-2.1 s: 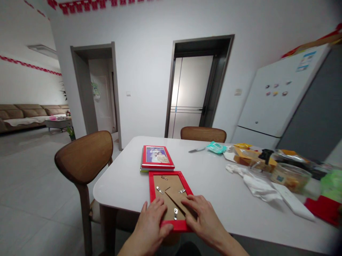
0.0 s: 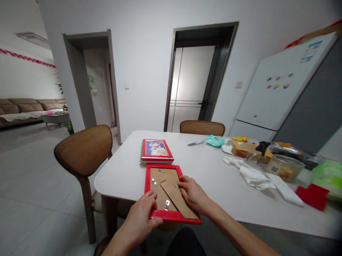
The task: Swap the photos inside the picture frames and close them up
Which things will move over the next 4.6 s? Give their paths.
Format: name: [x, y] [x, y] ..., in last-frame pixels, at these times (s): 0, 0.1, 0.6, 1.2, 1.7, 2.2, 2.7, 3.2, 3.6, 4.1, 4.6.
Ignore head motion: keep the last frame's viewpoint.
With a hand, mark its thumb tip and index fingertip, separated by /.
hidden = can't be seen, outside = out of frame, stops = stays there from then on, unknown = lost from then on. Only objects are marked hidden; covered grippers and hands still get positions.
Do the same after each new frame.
left hand: [160, 222]/[159, 212] [160, 222]/[159, 212] [160, 223]/[159, 209] [161, 224]/[160, 211] [160, 225]/[159, 212] [160, 226]/[161, 208] [160, 224]/[160, 205] [161, 225]/[162, 206] [162, 228]/[162, 207] [163, 230]/[162, 206] [168, 235]/[168, 210]
right hand: [182, 187]/[176, 189] [182, 188]/[176, 190] [181, 185]/[177, 189] [183, 188]/[180, 190] [168, 180]/[163, 180] [154, 188]/[153, 193] [155, 184]/[154, 187] [153, 186]/[152, 189] [160, 171]/[161, 173] [161, 170]/[164, 169] [173, 166]/[173, 170]

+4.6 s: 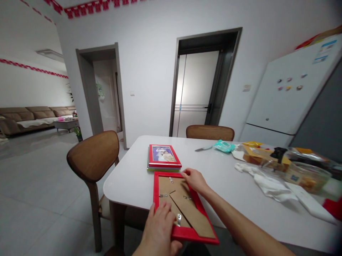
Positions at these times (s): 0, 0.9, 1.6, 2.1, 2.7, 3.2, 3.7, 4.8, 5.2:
red picture frame with red-dress wedding photo: [178, 203] [234, 186] [229, 188] stops
red picture frame for purple wedding photo: [164, 155] [164, 155] [164, 155] [165, 155] [183, 168] [175, 198] [170, 201] [168, 201] [167, 202]
brown backing board with stand: hidden hidden hidden hidden hidden [177, 197] [170, 199] [168, 200] [168, 200]
purple wedding photo with cream paper back: [164, 154] [164, 154] [164, 154] [165, 154] [180, 168] hidden hidden hidden hidden
left hand: [180, 248]/[179, 220] [222, 198]/[211, 179] [205, 196]/[199, 182] [157, 168]/[154, 160] [174, 176]/[170, 165] [162, 193]/[153, 176] [149, 203]/[147, 185] [151, 203]/[149, 188] [151, 202]/[149, 188]
right hand: [181, 173]/[182, 177] [247, 189]/[240, 182] [237, 182]/[236, 181] [182, 157]/[183, 155] [191, 171]/[186, 171] [171, 230]/[160, 204] [155, 233]/[148, 212] [164, 192]/[162, 192] [153, 190]/[154, 192]

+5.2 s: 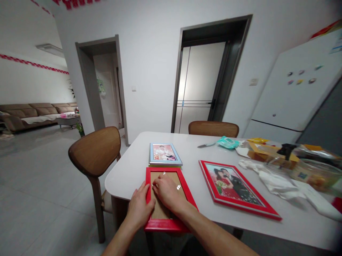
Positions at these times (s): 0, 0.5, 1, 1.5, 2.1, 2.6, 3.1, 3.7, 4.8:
red picture frame for purple wedding photo: [169, 198] [171, 198] [172, 198] [172, 197] [170, 197] [179, 197] [180, 197] [178, 198] [183, 193]
brown backing board with stand: [168, 197] [168, 197] [168, 197] [168, 197] [168, 197] [177, 195] [147, 184] [138, 190] [133, 188]
purple wedding photo with cream paper back: hidden hidden hidden hidden hidden hidden [179, 195] [178, 196] [158, 183]
left hand: [152, 198]/[150, 184] [152, 199]/[151, 184] [153, 199]/[151, 184] [153, 199]/[151, 184] [154, 198]/[152, 184] [162, 196]/[157, 184] [137, 181]/[137, 185] [133, 189]/[129, 178] [150, 184]/[146, 168]
right hand: [155, 185]/[156, 188] [165, 176]/[166, 178] [166, 178]/[164, 178] [166, 179]/[164, 175] [172, 212]/[168, 207] [180, 197]/[175, 188] [178, 182]/[176, 174] [195, 190]/[191, 178] [198, 184]/[194, 172]

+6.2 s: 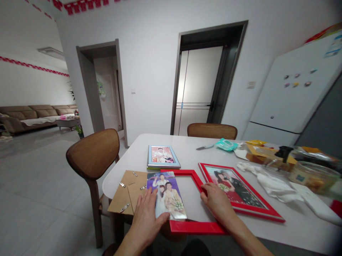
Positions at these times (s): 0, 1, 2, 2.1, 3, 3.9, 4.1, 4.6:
red picture frame for purple wedding photo: [189, 198] [192, 199] [192, 199] [192, 199] [186, 198] [181, 196] stops
brown backing board with stand: [131, 191] [120, 187] stops
purple wedding photo with cream paper back: [166, 195] [163, 193] [153, 177] [160, 180] [187, 194] [179, 195] [176, 191] [176, 191]
left hand: [164, 212]/[157, 189] [135, 192]/[130, 182] [153, 190]/[154, 182] [157, 189]/[158, 182] [171, 235]/[174, 208] [171, 234]/[177, 213] [168, 231]/[175, 217] [108, 209]/[114, 190]
right hand: [204, 192]/[200, 189] [175, 191]/[173, 177] [165, 183]/[161, 187] [171, 183]/[166, 183] [194, 184]/[186, 181] [190, 194]/[187, 187] [186, 195]/[184, 192] [141, 199]/[142, 191]

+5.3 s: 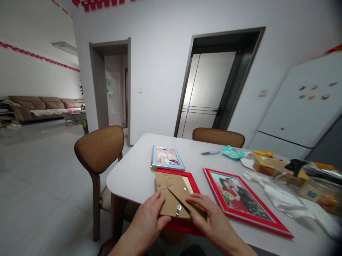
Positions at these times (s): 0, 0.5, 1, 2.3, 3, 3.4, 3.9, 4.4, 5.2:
left hand: [165, 216]/[166, 197] [180, 229]/[179, 210] [175, 231]/[173, 218] [175, 228]/[173, 208] [175, 229]/[172, 208] [174, 231]/[171, 212] [172, 231]/[171, 211] [171, 232]/[171, 211] [172, 236]/[171, 211]
right hand: [192, 211]/[185, 200] [193, 213]/[187, 201] [192, 216]/[186, 207] [182, 231]/[177, 221] [183, 232]/[180, 222] [183, 233]/[182, 224] [191, 193]/[187, 195] [194, 196]/[190, 198] [163, 190]/[162, 196]

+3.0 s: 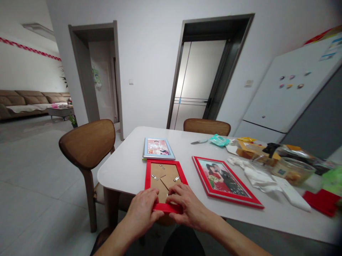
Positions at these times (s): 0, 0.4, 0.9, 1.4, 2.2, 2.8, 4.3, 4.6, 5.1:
red picture frame for purple wedding photo: [167, 184] [167, 184] [167, 185] [167, 187] [166, 188] [167, 189] [231, 171] [227, 170] [225, 173]
purple wedding photo with cream paper back: hidden hidden hidden hidden hidden hidden [234, 170] [229, 169] [225, 171]
left hand: [163, 213]/[161, 195] [162, 214]/[161, 199] [160, 215]/[160, 197] [160, 216]/[160, 198] [161, 220]/[160, 198] [160, 220]/[158, 195] [211, 178]/[206, 164] [212, 180]/[208, 165] [175, 165]/[174, 153]
right hand: [170, 215]/[168, 207] [171, 215]/[170, 208] [179, 179]/[176, 182] [182, 182]/[179, 184] [153, 180]/[152, 184] [161, 166]/[164, 169] [241, 170]/[236, 163] [238, 169]/[235, 165] [214, 161]/[212, 156]

